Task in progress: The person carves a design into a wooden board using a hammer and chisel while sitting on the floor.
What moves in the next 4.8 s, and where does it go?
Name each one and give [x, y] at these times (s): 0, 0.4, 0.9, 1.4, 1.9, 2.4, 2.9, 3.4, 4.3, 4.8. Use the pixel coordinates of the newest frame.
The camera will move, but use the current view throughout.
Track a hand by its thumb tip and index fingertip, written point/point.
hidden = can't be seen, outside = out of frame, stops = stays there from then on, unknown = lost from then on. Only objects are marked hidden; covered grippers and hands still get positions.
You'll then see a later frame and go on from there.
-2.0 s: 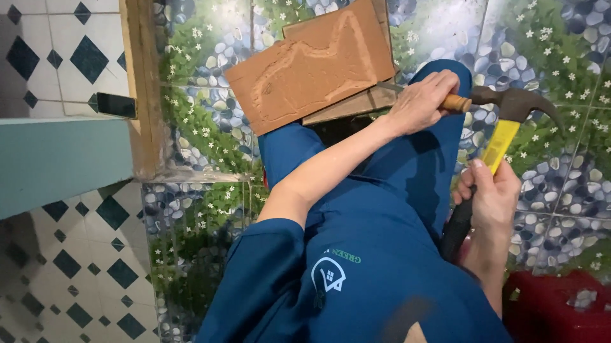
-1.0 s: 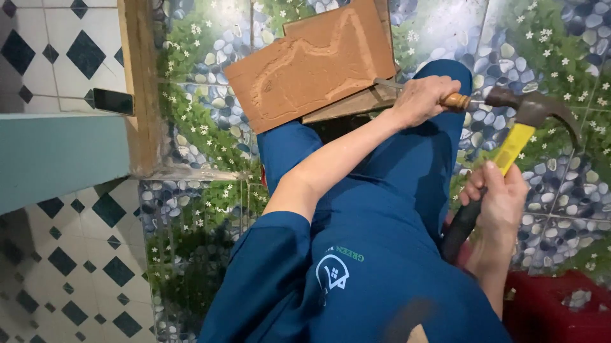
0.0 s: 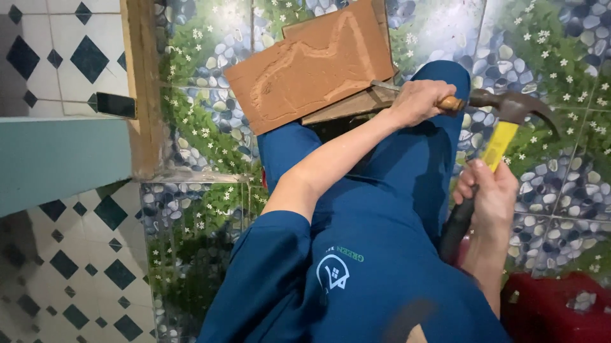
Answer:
claw hammer with yellow and black handle: [494, 154] [503, 154] [512, 159] [496, 159] [488, 160] [475, 164] [502, 169] [479, 163] [506, 171] [510, 168]
left hand: [447, 106]/[440, 100] [448, 114]/[439, 107] [445, 116]/[432, 109] [443, 113]/[432, 108] [446, 115]/[434, 108] [436, 114]/[432, 113] [434, 112]/[434, 108] [433, 110]/[432, 106] [443, 103]/[443, 102] [446, 96]/[447, 94]
right hand: [477, 158]/[475, 162] [483, 161]/[484, 167] [491, 166]/[490, 171] [475, 166]/[473, 170] [471, 168]/[472, 174] [461, 171]/[459, 173] [481, 173]/[483, 176] [467, 168]/[470, 172] [488, 177]/[490, 184] [491, 175]/[491, 180]

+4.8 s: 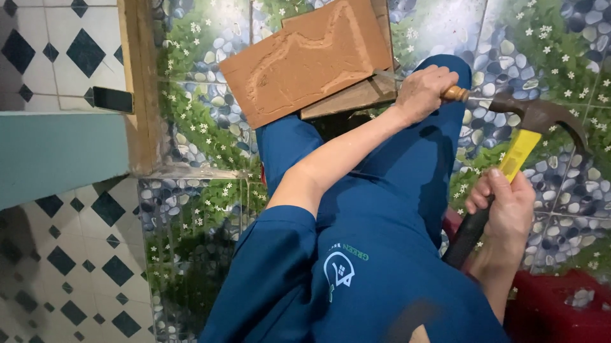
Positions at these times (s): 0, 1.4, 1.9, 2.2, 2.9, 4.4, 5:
claw hammer with yellow and black handle: [512, 162] [519, 151] [510, 137] [498, 133] [523, 142] [507, 146] [502, 146]
chisel with wooden handle: [423, 85] [425, 81] [426, 72] [424, 72] [426, 76] [423, 89] [418, 85]
left hand: [447, 90]/[448, 88] [435, 88]/[450, 82] [454, 75]/[454, 72] [454, 75]/[455, 69] [440, 80]/[453, 74] [452, 92]/[452, 94] [445, 92]/[442, 90]
right hand: [493, 169]/[492, 174] [499, 156]/[501, 162] [488, 141]/[491, 149] [481, 136]/[483, 145] [502, 144]/[502, 153] [487, 152]/[490, 155] [483, 152]/[484, 158]

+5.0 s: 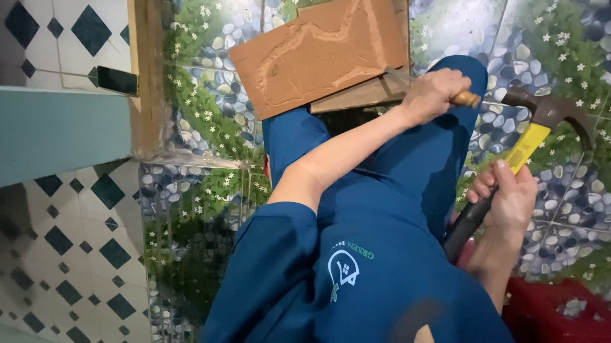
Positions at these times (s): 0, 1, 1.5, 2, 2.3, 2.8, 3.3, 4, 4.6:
claw hammer with yellow and black handle: [518, 155] [511, 153] [505, 149] [510, 139] [511, 134] [491, 123] [499, 125] [485, 113] [490, 114]
chisel with wooden handle: [434, 87] [425, 93] [424, 86] [427, 77] [424, 75] [418, 70] [422, 70] [412, 64] [411, 65]
left hand: [461, 96]/[459, 94] [450, 104]/[448, 98] [451, 90]/[451, 89] [457, 78]/[455, 75] [448, 75]/[453, 72] [443, 71]/[446, 68] [443, 68]/[448, 66] [436, 63]/[440, 57] [438, 69]/[440, 58]
right hand: [498, 160]/[498, 166] [490, 160]/[493, 164] [487, 156]/[488, 162] [489, 142]/[490, 151] [489, 134]/[489, 144] [475, 129]/[476, 136] [480, 130]/[484, 139] [469, 122]/[472, 130] [472, 122]/[473, 130]

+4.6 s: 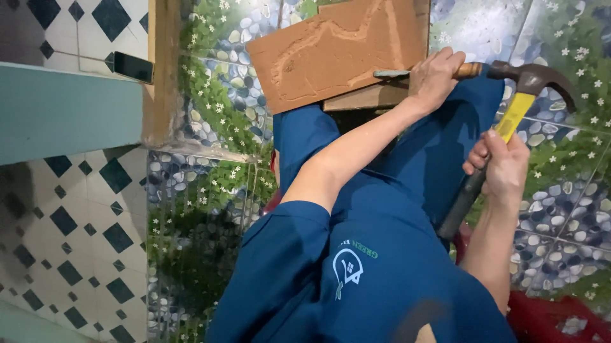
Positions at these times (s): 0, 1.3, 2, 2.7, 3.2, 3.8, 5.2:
claw hammer with yellow and black handle: [507, 125] [518, 128] [511, 125] [510, 124] [536, 153] [525, 139] [525, 136]
chisel with wooden handle: [429, 71] [441, 75] [433, 74] [427, 71] [446, 83] [441, 81] [437, 79]
left hand: [455, 76]/[458, 66] [470, 79]/[469, 74] [465, 74]/[463, 70] [452, 68]/[457, 64] [471, 90]/[475, 83] [464, 82]/[473, 77] [463, 88]/[469, 77]
right hand: [487, 132]/[489, 140] [496, 133]/[499, 140] [492, 125]/[495, 135] [490, 129]/[493, 140] [514, 152]/[515, 162] [506, 141]/[506, 149] [504, 136]/[505, 144]

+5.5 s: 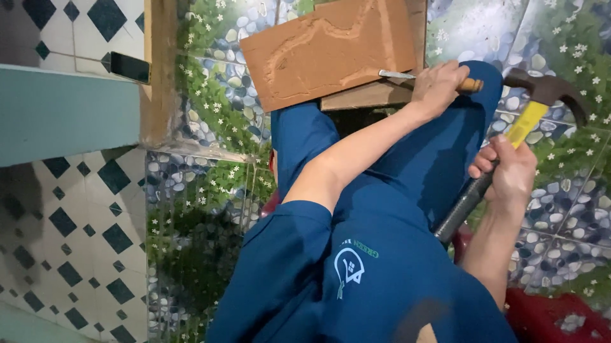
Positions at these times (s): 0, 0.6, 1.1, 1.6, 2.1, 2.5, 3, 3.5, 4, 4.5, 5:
claw hammer with yellow and black handle: [516, 134] [529, 154] [505, 144] [512, 138] [507, 149] [513, 153] [509, 142] [511, 122] [531, 119] [533, 117] [528, 95]
chisel with wooden handle: [432, 79] [445, 86] [429, 84] [422, 85] [431, 92] [445, 84] [442, 69] [446, 58] [445, 59] [445, 51] [446, 49]
left hand: [454, 85]/[459, 80] [455, 93]/[474, 87] [448, 88]/[458, 83] [445, 93]/[447, 88] [442, 100]/[458, 95] [460, 90]/[472, 91] [466, 70]/[473, 69] [475, 54]/[475, 56] [467, 58]/[474, 56] [475, 47]/[476, 46] [468, 45]/[475, 42]
right hand: [497, 135]/[497, 145] [509, 152]/[510, 162] [491, 146]/[487, 154] [492, 138]/[491, 148] [492, 149]/[489, 158] [497, 155]/[495, 164] [489, 146]/[489, 154] [493, 126]/[491, 133] [504, 121]/[501, 130] [511, 122]/[508, 132] [505, 99]/[505, 109]

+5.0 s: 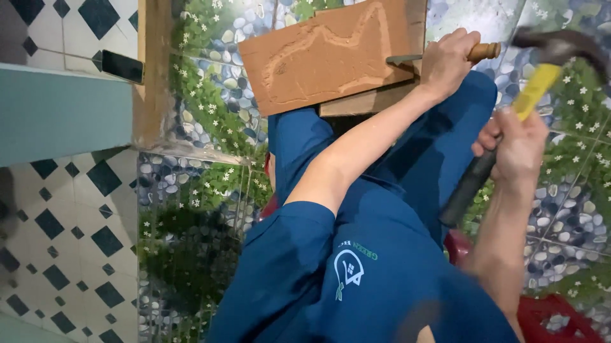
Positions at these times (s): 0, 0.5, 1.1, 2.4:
claw hammer with yellow and black handle: [525, 105] [531, 111] [530, 114] [522, 141]
chisel with wooden handle: [444, 55] [443, 55] [444, 61] [436, 84]
left hand: [465, 53]/[472, 49] [471, 50]/[473, 50] [460, 59]/[474, 52] [459, 91]/[464, 87]
right hand: [503, 108]/[503, 118] [504, 115]/[507, 122] [504, 121]/[504, 129] [500, 142]/[500, 153]

